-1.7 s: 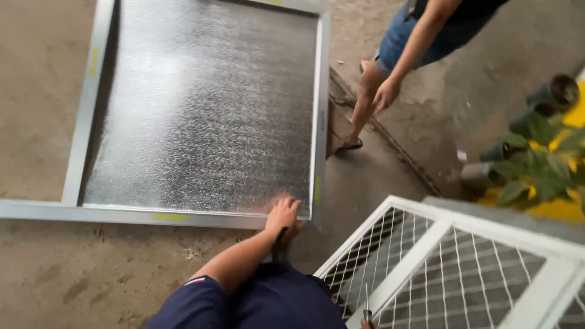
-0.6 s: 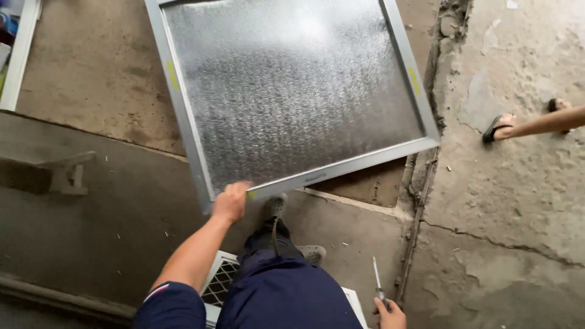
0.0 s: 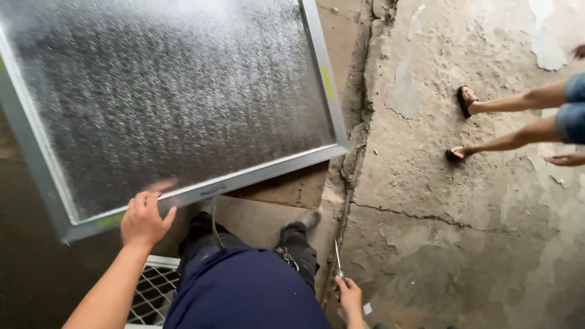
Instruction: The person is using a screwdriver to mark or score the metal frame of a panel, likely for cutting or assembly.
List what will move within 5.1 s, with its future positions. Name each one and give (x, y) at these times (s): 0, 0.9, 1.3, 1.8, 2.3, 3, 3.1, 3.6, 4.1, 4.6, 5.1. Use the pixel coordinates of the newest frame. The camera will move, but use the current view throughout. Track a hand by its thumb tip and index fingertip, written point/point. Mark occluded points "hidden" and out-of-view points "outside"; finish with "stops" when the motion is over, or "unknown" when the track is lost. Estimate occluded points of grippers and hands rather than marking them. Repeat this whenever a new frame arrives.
aluminum frame with textured panel: (174, 91) (309, 115) stops
black-handled screwdriver: (339, 267) (397, 146) (369, 129) (348, 127) (340, 138) (335, 126) (335, 126) (335, 131) (336, 132) (331, 124) (335, 128)
left hand: (173, 209)/(157, 198) (338, 157)/(314, 146) (344, 149)/(309, 141) (347, 141)/(314, 138) (342, 139)/(317, 138) (345, 142)/(318, 134) (344, 141)/(317, 134) (342, 142)/(321, 137) (344, 141)/(322, 136) (344, 139)/(317, 134) (343, 138)/(316, 130)
right hand: (338, 276)/(337, 286) (409, 154)/(403, 153) (385, 129)/(377, 124) (369, 119)/(351, 125) (357, 134)/(342, 138) (350, 118)/(338, 123) (350, 119)/(337, 124) (353, 127)/(337, 129) (355, 127)/(336, 132) (344, 121)/(333, 122) (349, 125)/(335, 128)

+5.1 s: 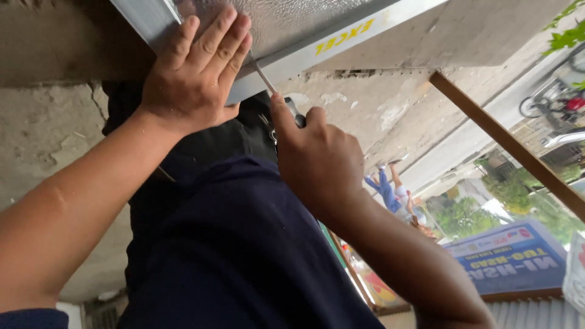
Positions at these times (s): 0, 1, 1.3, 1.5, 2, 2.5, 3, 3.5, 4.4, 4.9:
aluminum frame with textured panel: (283, 23) (283, 23) (283, 23) (283, 23) (283, 23) (283, 23) (283, 23) (283, 23) outside outside
black-handled screwdriver: (277, 95) (294, 91) (289, 90) (291, 87) (322, 102) (309, 97) (305, 96) (297, 92) (427, 107) (442, 95)
left hand: (240, 96)/(251, 34) (243, 101)/(253, 35) (241, 94)/(252, 34) (242, 94)/(252, 31) (261, 108)/(259, 33) (257, 89)/(261, 28) (254, 113)/(269, 23) (249, 110)/(258, 22) (293, 81)/(279, 57) (214, 104)/(215, 86)
right hand: (291, 129)/(276, 96) (319, 127)/(299, 92) (305, 130)/(292, 94) (308, 126)/(293, 90) (341, 124)/(328, 101) (331, 120)/(314, 96) (329, 119)/(315, 103) (319, 109)/(308, 93) (434, 126)/(432, 103) (453, 112)/(447, 93)

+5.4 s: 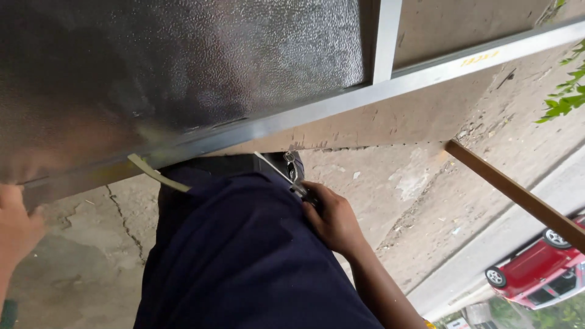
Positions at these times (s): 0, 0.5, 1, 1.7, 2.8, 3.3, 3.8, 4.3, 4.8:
aluminum frame with textured panel: (192, 69) (203, 75) stops
black-handled screwdriver: (291, 182) (278, 155) (255, 131) (256, 123) (266, 122) (262, 117) (261, 115) (271, 125) (295, 155)
left hand: (40, 206)/(22, 191) (256, 123)/(264, 136) (254, 114)/(268, 123) (258, 110)/(269, 120) (262, 106)/(273, 115) (259, 102)/(270, 110) (260, 101)/(267, 114) (268, 107)/(274, 122) (266, 149)/(266, 154)
right hand: (304, 204)/(301, 184) (285, 183)/(289, 153) (263, 158)/(262, 130) (265, 151)/(262, 119) (274, 148)/(273, 122) (273, 142)/(270, 116) (269, 133)/(269, 116) (286, 146)/(280, 120) (309, 183)/(310, 163)

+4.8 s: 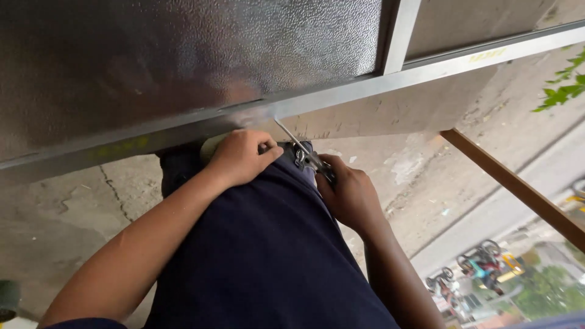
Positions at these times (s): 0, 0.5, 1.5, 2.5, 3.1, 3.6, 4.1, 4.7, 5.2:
black-handled screwdriver: (305, 151) (265, 149) (227, 128) (216, 127) stops
left hand: (278, 146)/(276, 149) (241, 123)/(252, 119) (237, 111)/(253, 117) (232, 109)/(248, 114) (230, 111)/(247, 118) (227, 108)/(244, 114) (224, 108)/(240, 116) (221, 107)/(239, 113) (216, 108)/(240, 110)
right hand: (319, 179)/(320, 159) (282, 172)/(270, 145) (237, 164)/(229, 133) (232, 159)/(222, 133) (234, 162)/(222, 135) (228, 157)/(218, 130) (234, 163)/(220, 131) (235, 161)/(221, 133) (231, 151)/(217, 133)

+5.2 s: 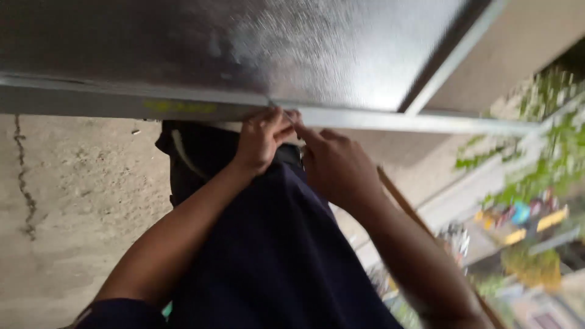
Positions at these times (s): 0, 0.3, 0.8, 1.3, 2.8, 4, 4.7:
black-handled screwdriver: (292, 122) (287, 123) (290, 122) (358, 142) (369, 195) (400, 157) (428, 136)
left hand: (285, 103)/(294, 110) (282, 104)/(293, 110) (279, 106)/(292, 111) (296, 147)/(292, 132) (288, 118)/(299, 101) (338, 123)/(369, 96) (356, 128)/(402, 95)
right hand: (305, 148)/(290, 127) (301, 154)/(292, 131) (301, 150)/(290, 126) (367, 154)/(359, 137) (371, 206)/(369, 192) (404, 178)/(406, 155) (435, 156)/(431, 134)

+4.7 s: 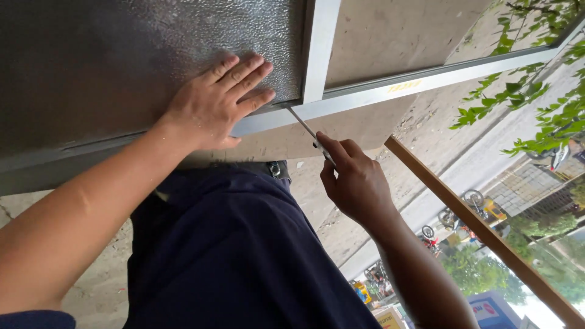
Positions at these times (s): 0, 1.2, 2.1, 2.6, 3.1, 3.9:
black-handled screwdriver: (315, 140) (313, 121) (296, 126) (303, 133) (287, 130) (291, 132)
left hand: (239, 143)/(275, 90) (244, 135)/(286, 95) (237, 132)/(258, 101) (237, 131)/(258, 104) (223, 134)/(247, 95) (226, 131)/(250, 98)
right hand: (331, 164)/(319, 136) (329, 152)/(316, 124) (316, 150)/(301, 125) (320, 151)/(305, 129) (301, 159)/(293, 134) (307, 151)/(296, 131)

